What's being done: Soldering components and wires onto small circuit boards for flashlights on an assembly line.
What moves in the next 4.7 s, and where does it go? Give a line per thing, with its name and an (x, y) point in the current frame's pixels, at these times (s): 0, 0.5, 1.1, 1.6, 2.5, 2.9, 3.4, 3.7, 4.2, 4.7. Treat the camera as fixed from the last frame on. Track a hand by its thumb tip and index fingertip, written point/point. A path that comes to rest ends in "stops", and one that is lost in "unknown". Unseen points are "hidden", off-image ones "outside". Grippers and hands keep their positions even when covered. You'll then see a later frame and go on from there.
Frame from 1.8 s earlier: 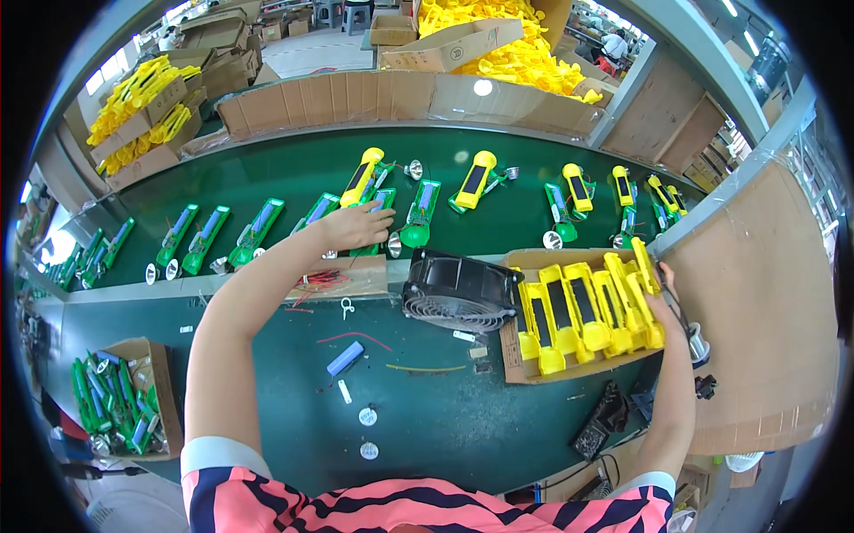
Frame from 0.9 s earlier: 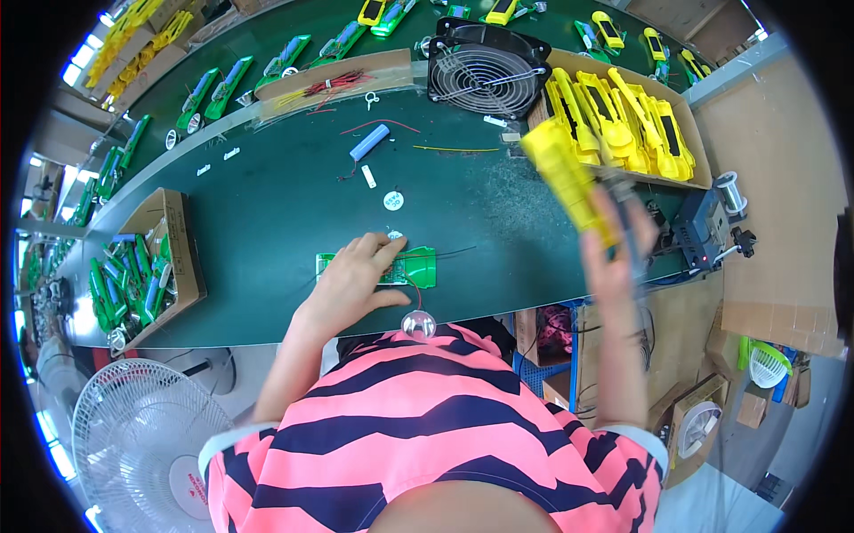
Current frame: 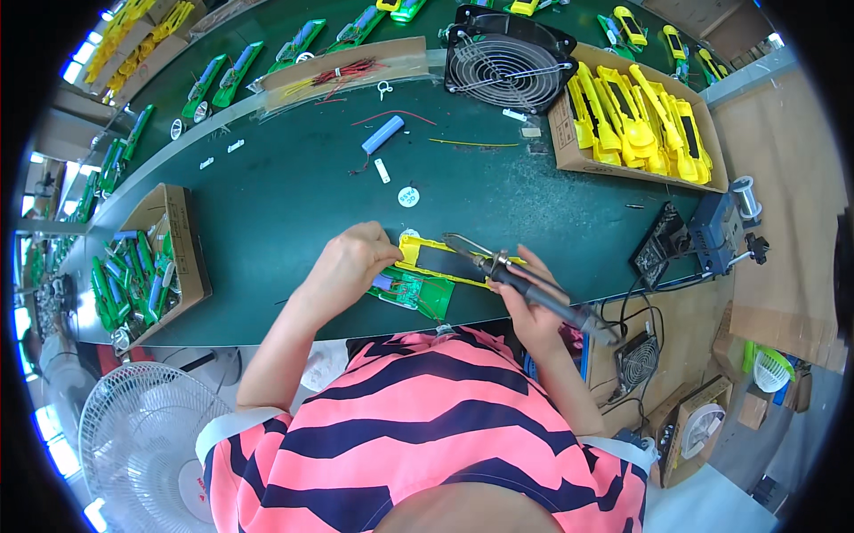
soldering iron: (523, 282) (508, 264) (508, 266) (532, 279) (530, 275) (523, 268) (555, 280) (544, 277) (538, 277) (498, 283)
left hand: (391, 261)/(394, 255) (402, 255)/(408, 255) (400, 257)/(409, 256) (395, 257)/(409, 252) (422, 298)/(431, 289) (443, 280)/(449, 275) (440, 265)/(445, 262) (446, 260)/(448, 259) unknown
right hand: (498, 284)/(505, 265) (501, 259)/(495, 254) (499, 264)/(496, 257) (510, 299)/(531, 274) (503, 300)/(528, 266) (494, 286)/(517, 249) (542, 283)/(546, 267) (529, 282)/(536, 262) (528, 282)/(530, 267) (465, 321)/(494, 267)

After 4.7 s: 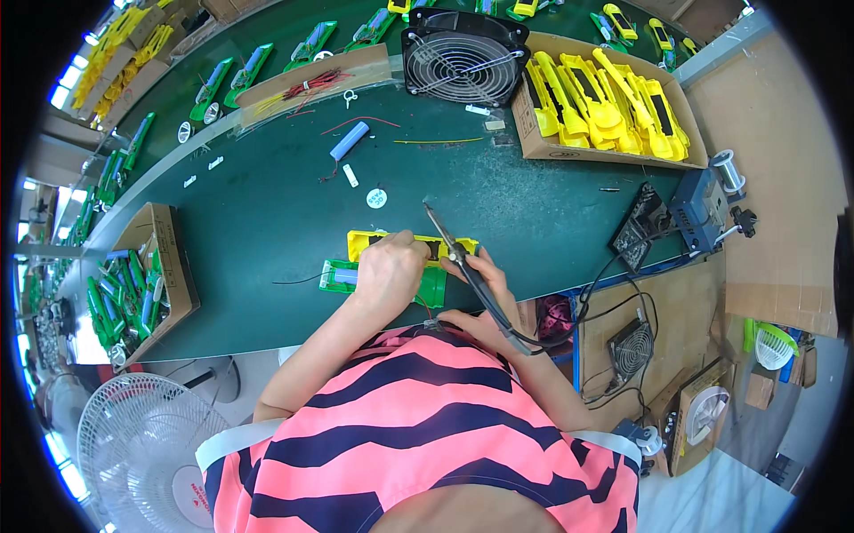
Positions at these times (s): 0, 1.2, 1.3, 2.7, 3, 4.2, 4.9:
green flashlight body with circuit board: (383, 282) (383, 282) (383, 282) (383, 282) (383, 282) (392, 285) (401, 264)
yellow flashlight cover with solar panel: (412, 249) (412, 247) (413, 248) (414, 254) (415, 251) (414, 249) (422, 230)
soldering iron: (471, 276) (469, 271) (470, 272) (499, 290) (469, 275) (471, 270) (504, 306)
left hand: (421, 258)/(421, 257) (417, 263)/(416, 255) (418, 263)/(418, 257) (417, 262)/(420, 260) (414, 263)/(419, 261) (393, 283)/(394, 275) (403, 280)/(402, 273)
right hand: (441, 316)/(465, 260) (440, 311)/(466, 258) (442, 311)/(467, 258) (479, 298)/(493, 270) (439, 318)/(459, 260) (441, 310)/(465, 258) (486, 310)/(492, 295)

